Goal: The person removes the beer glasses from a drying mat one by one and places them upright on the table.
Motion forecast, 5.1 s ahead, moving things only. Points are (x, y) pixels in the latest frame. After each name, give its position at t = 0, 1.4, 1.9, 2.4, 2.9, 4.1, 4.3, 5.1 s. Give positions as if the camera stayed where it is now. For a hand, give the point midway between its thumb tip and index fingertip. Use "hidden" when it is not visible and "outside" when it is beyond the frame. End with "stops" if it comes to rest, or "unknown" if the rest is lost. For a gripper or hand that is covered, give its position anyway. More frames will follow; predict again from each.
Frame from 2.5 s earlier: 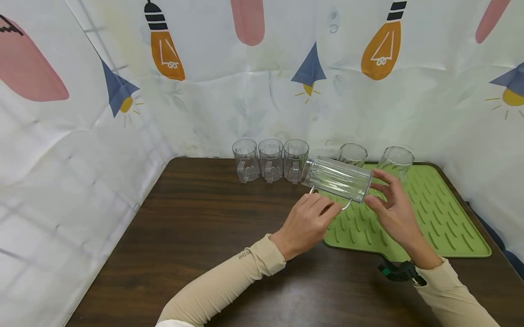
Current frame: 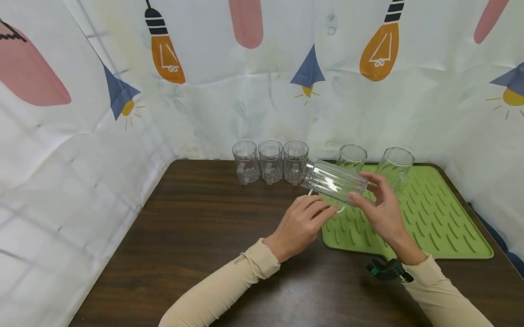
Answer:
clear glass beer mug: (335, 183) (336, 177) (336, 177) (335, 175) (333, 174) (329, 172) (328, 170) (317, 157)
left hand: (324, 211) (299, 198) (298, 197) (303, 195) (307, 193) (303, 193) (300, 192) (286, 178)
right hand: (350, 185) (353, 180) (351, 181) (351, 181) (349, 179) (347, 177) (350, 175) (378, 174)

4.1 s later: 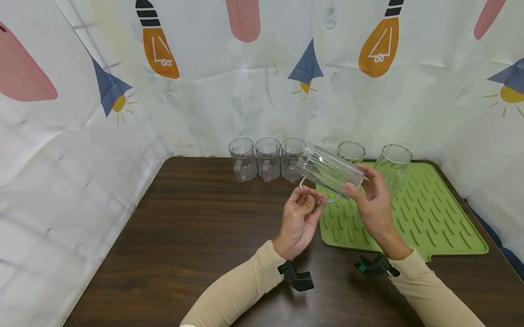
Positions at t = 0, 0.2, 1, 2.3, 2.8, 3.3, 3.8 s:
clear glass beer mug: (329, 171) (328, 169) (318, 155) (271, 131) (241, 128) (212, 125) (202, 133)
left hand: (303, 192) (300, 191) (286, 177) (247, 154) (221, 149) (196, 146) (187, 151)
right hand: (347, 176) (350, 173) (378, 173) (431, 191) (431, 205) (429, 217) (428, 224)

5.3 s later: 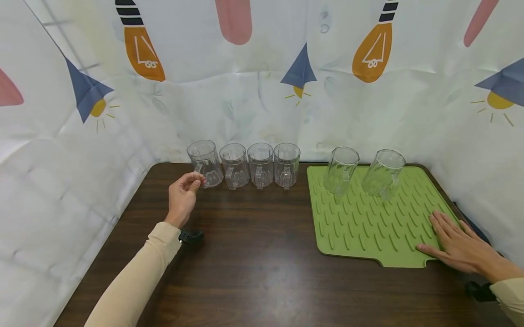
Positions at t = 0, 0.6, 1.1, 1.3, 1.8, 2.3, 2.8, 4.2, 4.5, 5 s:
left hand: (191, 179) (195, 181) (198, 182) (196, 181) (175, 170) (184, 153) (232, 144) (348, 162) (364, 169) (381, 181)

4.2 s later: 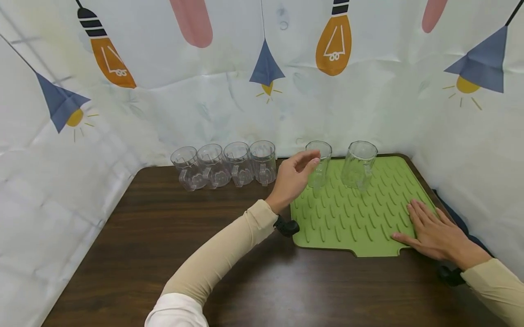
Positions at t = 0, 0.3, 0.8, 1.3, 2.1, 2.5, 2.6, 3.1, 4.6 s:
clear glass beer mug: (359, 165) (359, 165) (359, 165) (359, 165) (359, 165) (359, 164) (358, 164) (362, 168) (370, 182)
left hand: (312, 156) (330, 162) (350, 174) (357, 179) (368, 180) (364, 180) (362, 182) (359, 184) (352, 202)

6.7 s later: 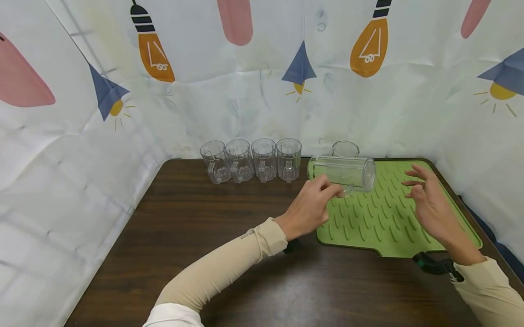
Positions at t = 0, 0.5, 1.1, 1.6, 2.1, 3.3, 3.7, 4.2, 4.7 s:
clear glass beer mug: (341, 174) (337, 173) (332, 175) (330, 177) (331, 177) (339, 167) (337, 168) stops
left hand: (324, 200) (321, 201) (323, 202) (320, 204) (324, 206) (307, 191) (312, 190) (314, 189) (307, 185)
right hand: (409, 174) (382, 172) (359, 174) (347, 180) (346, 180) (358, 171) (355, 171) stops

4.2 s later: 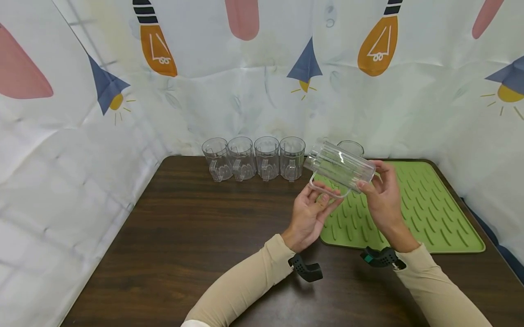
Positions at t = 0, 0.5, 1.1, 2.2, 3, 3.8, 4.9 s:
clear glass beer mug: (341, 166) (341, 166) (338, 163) (330, 157) (312, 164) (276, 170) (228, 178)
left hand: (321, 189) (314, 186) (310, 184) (301, 181) (285, 185) (253, 190) (205, 195)
right hand: (358, 172) (360, 170) (364, 165) (430, 173) (437, 196) (430, 219) (429, 224)

